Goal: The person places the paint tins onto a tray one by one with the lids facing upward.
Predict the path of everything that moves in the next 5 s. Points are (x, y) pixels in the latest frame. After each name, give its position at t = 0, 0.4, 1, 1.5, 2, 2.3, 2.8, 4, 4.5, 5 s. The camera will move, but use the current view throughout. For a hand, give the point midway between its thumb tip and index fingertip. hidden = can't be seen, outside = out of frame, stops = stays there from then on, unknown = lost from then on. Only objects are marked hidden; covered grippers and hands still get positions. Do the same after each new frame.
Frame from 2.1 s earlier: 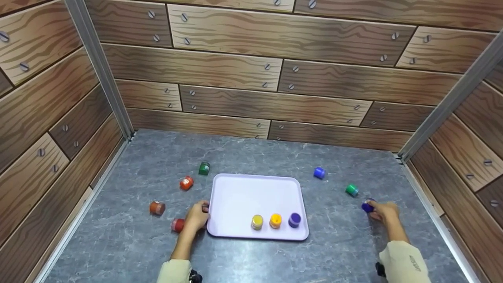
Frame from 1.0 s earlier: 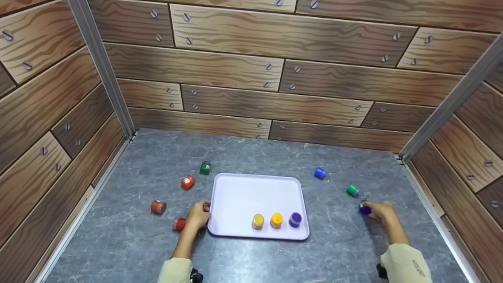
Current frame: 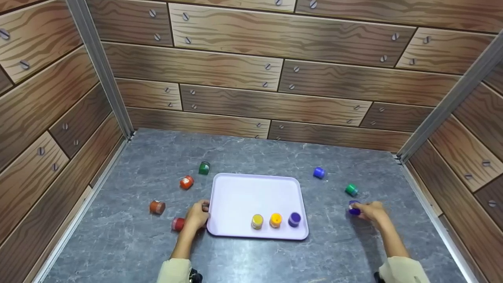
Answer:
dark blue paint tin: (354, 208) (346, 207) (335, 207) (322, 208) (312, 209) (305, 209) (294, 208) (265, 210) (247, 211) (233, 213)
right hand: (361, 209) (353, 209) (343, 208) (331, 209) (320, 209) (314, 209) (302, 207) (273, 210) (255, 211) (243, 213)

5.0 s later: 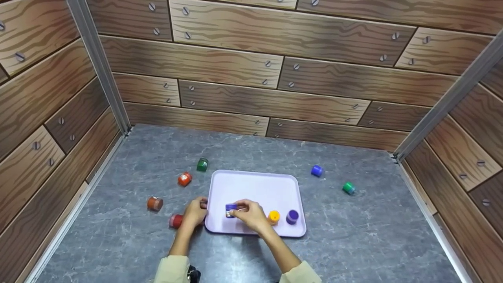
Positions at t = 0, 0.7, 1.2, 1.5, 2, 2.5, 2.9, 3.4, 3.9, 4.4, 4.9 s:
dark blue paint tin: (231, 210) (220, 211) (218, 215) stops
right hand: (241, 210) (229, 212) (228, 217) (227, 218) (228, 217) (244, 202) (278, 186) (314, 181) (341, 184) (357, 188) (356, 190)

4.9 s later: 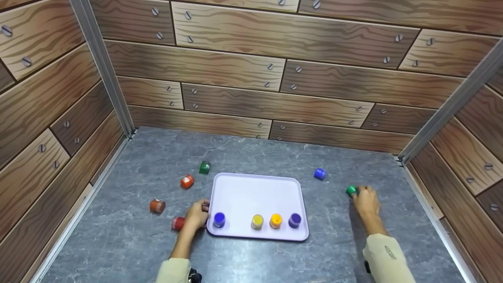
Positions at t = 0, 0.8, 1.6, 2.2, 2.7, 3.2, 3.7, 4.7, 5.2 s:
bright green paint tin: (353, 191) (348, 191) (345, 192) (345, 192) (345, 192) (344, 191) (339, 190) (321, 193) (311, 195)
right hand: (360, 194) (356, 194) (351, 193) (350, 195) (352, 195) (350, 195) (344, 194) (326, 196) (317, 198)

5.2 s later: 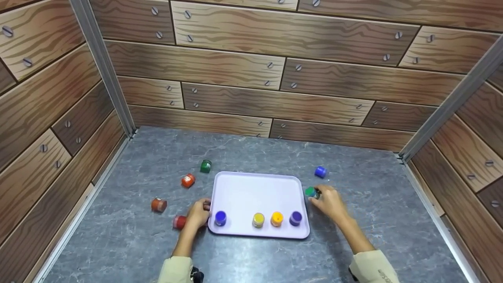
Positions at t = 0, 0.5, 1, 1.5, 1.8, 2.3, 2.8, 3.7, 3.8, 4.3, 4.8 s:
bright green paint tin: (312, 193) (301, 198) (295, 201) stops
bright blue paint tin: (321, 172) (321, 172) (321, 172) (321, 172) (321, 172) (321, 172) (321, 172) (319, 175) (318, 175) (317, 179) (316, 182)
right hand: (317, 196) (307, 201) (301, 204) (301, 205) (301, 204) (311, 193) (326, 179) (325, 176) (324, 177) (320, 179) (323, 181)

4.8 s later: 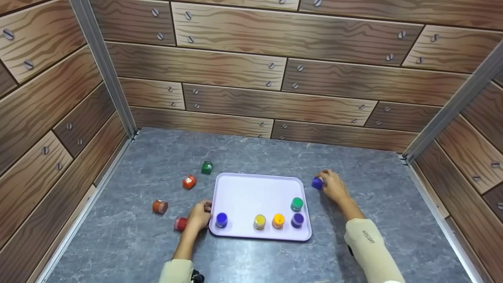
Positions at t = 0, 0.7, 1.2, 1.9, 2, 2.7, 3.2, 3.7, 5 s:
bright blue paint tin: (318, 183) (317, 183) (317, 184) (317, 183) (317, 183) (314, 185) (307, 186) (294, 191) (277, 204)
right hand: (325, 183) (323, 185) (322, 186) (322, 186) (322, 187) (318, 188) (311, 189) (300, 193) (282, 205)

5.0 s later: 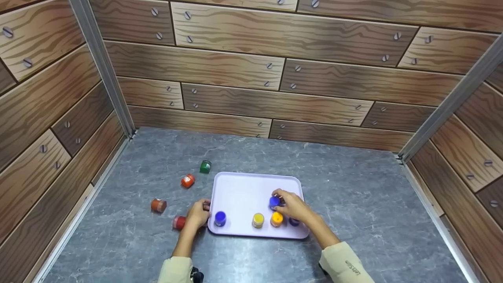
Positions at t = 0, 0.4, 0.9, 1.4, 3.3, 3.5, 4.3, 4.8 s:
dark red paint tin: (179, 223) (179, 223) (179, 223) (179, 223) (187, 217) (188, 216) (191, 212) (199, 209)
left hand: (218, 209) (218, 210) (218, 210) (218, 210) (199, 221) unknown
right hand: (280, 204) (284, 202) (311, 205) (312, 213) stops

